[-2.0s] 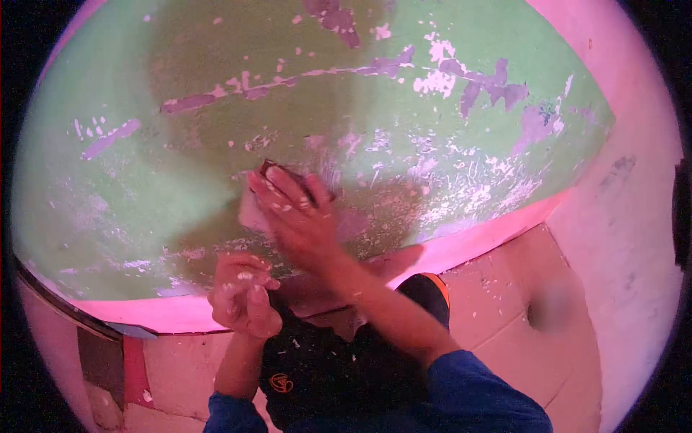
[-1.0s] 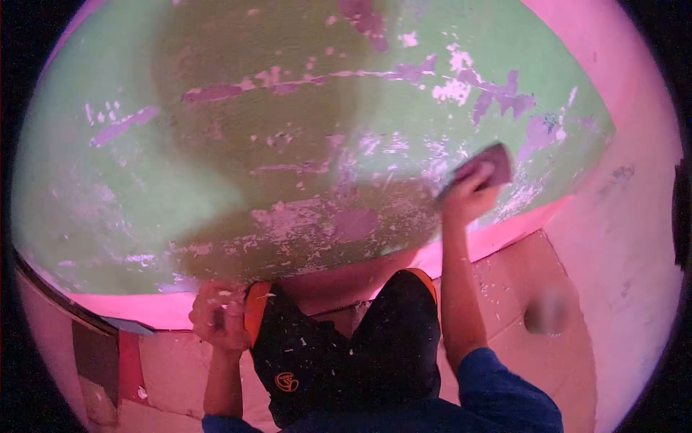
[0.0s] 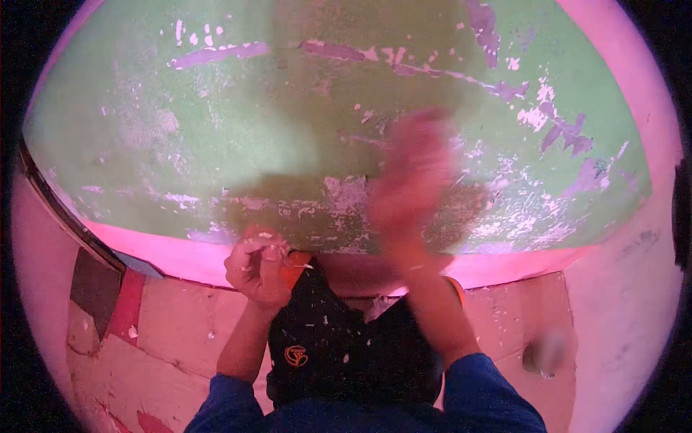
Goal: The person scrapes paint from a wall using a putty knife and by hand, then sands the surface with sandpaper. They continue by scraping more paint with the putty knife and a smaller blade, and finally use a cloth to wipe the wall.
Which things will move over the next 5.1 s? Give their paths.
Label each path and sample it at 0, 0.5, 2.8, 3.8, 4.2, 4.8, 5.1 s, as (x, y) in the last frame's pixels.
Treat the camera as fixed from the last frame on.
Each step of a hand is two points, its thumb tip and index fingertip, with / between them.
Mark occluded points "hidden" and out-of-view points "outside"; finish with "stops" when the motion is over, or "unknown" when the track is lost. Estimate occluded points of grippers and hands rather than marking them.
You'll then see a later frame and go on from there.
dark folded sandpaper: (416, 146) (320, 218) (445, 260) (416, 210) (388, 183) (320, 283) (300, 255)
left hand: (266, 240)/(268, 241) (263, 237)/(267, 233) (403, 304)/(388, 298) (238, 286)/(245, 291) (243, 281)/(250, 283) (214, 310)/(221, 311) (203, 309)/(211, 310)
right hand: (390, 177)/(396, 153) (341, 221)/(333, 202) (430, 254)/(442, 235) (384, 237)/(382, 220) (366, 233)/(362, 217) (332, 284)/(325, 265) (305, 265)/(292, 246)

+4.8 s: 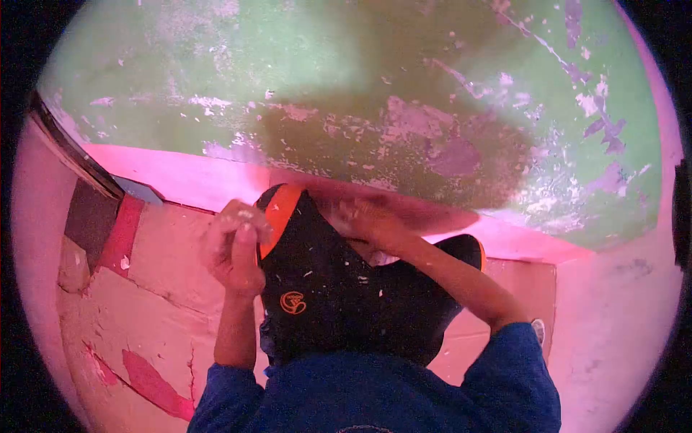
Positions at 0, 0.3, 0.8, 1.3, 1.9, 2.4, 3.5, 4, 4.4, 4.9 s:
dark folded sandpaper: (344, 214) (328, 182) (340, 214) (285, 140) (369, 215) (508, 260) (458, 262) (460, 278) (586, 216) (585, 232)
left hand: (242, 224)/(250, 226) (226, 223)/(236, 225) (232, 212)/(239, 212) (191, 214)/(200, 217) (367, 225)/(352, 200) (493, 253)/(486, 232) (492, 260)/(503, 248) (505, 248)/(512, 240) (536, 248)/(541, 240) (528, 236)/(541, 231)
right hand: (356, 217)/(351, 197) (330, 193)/(320, 172) (333, 207)/(328, 186) (288, 186)/(266, 150) (391, 224)/(388, 207) (514, 304)/(515, 272) (474, 261)/(473, 247) (466, 266)/(469, 251) (584, 217)/(590, 217) (585, 226)/(585, 223)

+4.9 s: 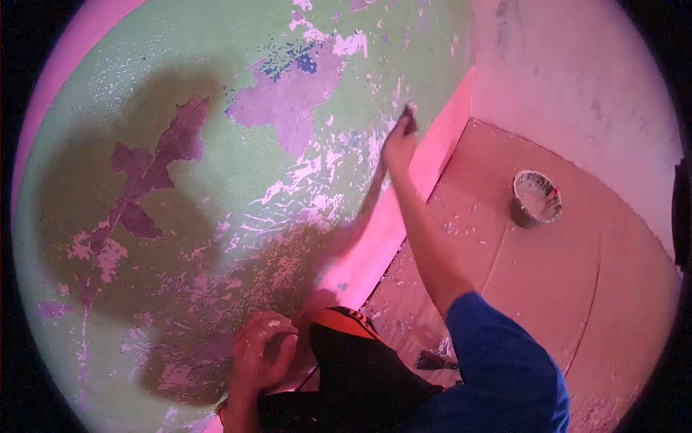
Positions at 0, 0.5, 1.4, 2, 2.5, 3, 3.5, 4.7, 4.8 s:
dark folded sandpaper: (409, 118) (389, 122) (401, 61) (398, 18) (445, 114) (429, 234) (409, 311) (283, 347) (282, 347)
left hand: (296, 332)/(290, 321) (284, 330)/(278, 321) (307, 309)/(303, 302) (310, 264)/(311, 254) (314, 266)/(315, 256) (314, 259)/(315, 250) (331, 267)/(328, 234) (247, 361)/(244, 341) (239, 383)/(233, 368)
right hand: (397, 120)/(398, 111) (397, 138)/(393, 129) (397, 84)/(397, 75) (397, 34)/(402, 15) (444, 125)/(444, 102) (420, 239)/(418, 223) (415, 308)/(409, 301) (285, 350)/(272, 337) (313, 353)/(301, 341)

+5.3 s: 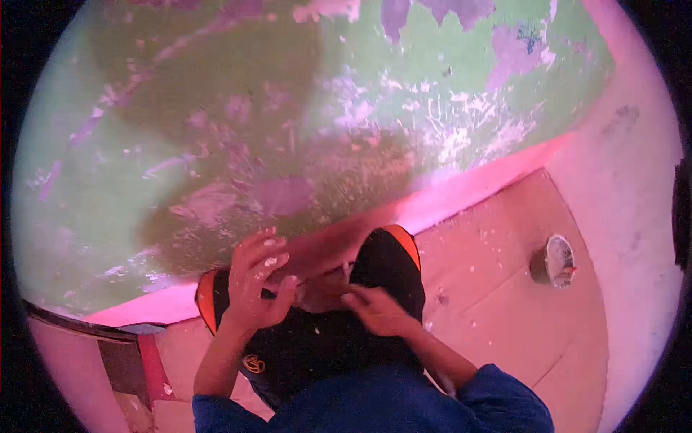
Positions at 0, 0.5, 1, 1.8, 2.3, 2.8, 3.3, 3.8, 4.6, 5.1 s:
dark folded sandpaper: (323, 293) (471, 309) (453, 318) stops
putty knife with black and yellow handle: (434, 343) (434, 343) (427, 360) (355, 180) (357, 181) (361, 185) (370, 167) (375, 163) (356, 217) (389, 301)
left hand: (289, 275)/(283, 257) (339, 302)/(351, 286) (327, 303)/(333, 287) (344, 181)/(351, 194) (353, 170)/(359, 187) (358, 174)/(361, 184) (357, 174)/(366, 194) (362, 172)/(374, 196) (355, 202)/(373, 221) (376, 266)/(390, 287)
right hand: (354, 296)/(347, 285) (478, 313)/(474, 312) (421, 363)/(422, 356) (346, 225)/(336, 223) (356, 227)/(348, 214) (352, 227)/(340, 221) (358, 219)/(353, 204) (366, 218)/(352, 207) (382, 248)/(364, 245) (396, 311)/(419, 288)

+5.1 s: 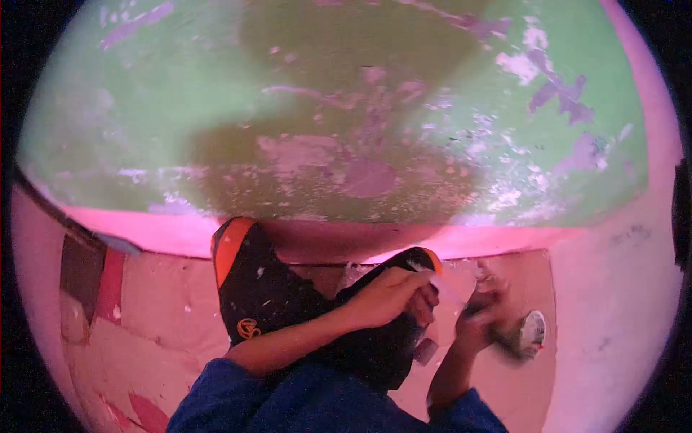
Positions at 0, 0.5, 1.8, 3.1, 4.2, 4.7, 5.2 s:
putty knife with black and yellow handle: (476, 305) (569, 210) (539, 200) (546, 190) (481, 289) (524, 289) (552, 194)
left hand: (429, 277)/(429, 299) (405, 242)/(404, 253) (406, 227)/(408, 223) (388, 218)/(390, 213) (399, 245)/(414, 231) (431, 237)/(452, 217) (389, 277)/(392, 267)
right hand: (444, 320)/(472, 305) (599, 226)/(592, 243) (599, 256)/(587, 260) (499, 193)/(496, 206) (512, 296)/(511, 274) (584, 300)/(589, 277) (628, 237)/(603, 246)

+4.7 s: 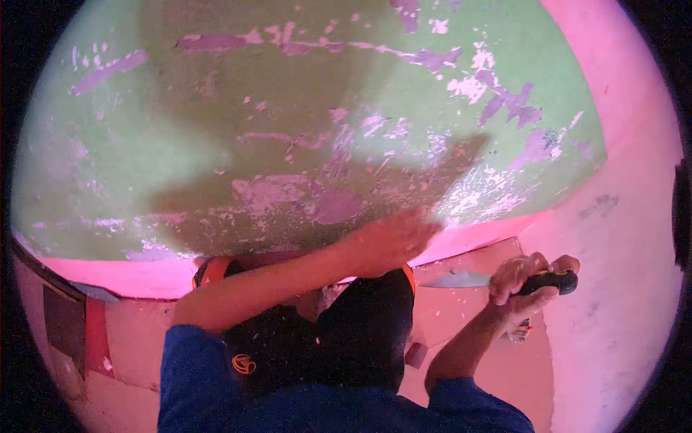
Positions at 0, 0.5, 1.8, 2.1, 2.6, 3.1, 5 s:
putty knife with black and yellow handle: (495, 281) (507, 196) (428, 239) (440, 238) (404, 244) (385, 265) (353, 258)
left hand: (402, 249)/(419, 228) (370, 292)/(370, 282) (345, 263)/(344, 253) (302, 236)/(299, 236) (254, 224)/(256, 236) (257, 224)/(256, 240) (249, 224)/(251, 240)
right hand: (552, 280)/(553, 259) (584, 219)/(561, 232) (388, 251)/(398, 245) (427, 231)/(418, 248) (418, 271)/(417, 282) (404, 260)/(407, 261) (377, 286)/(378, 292)

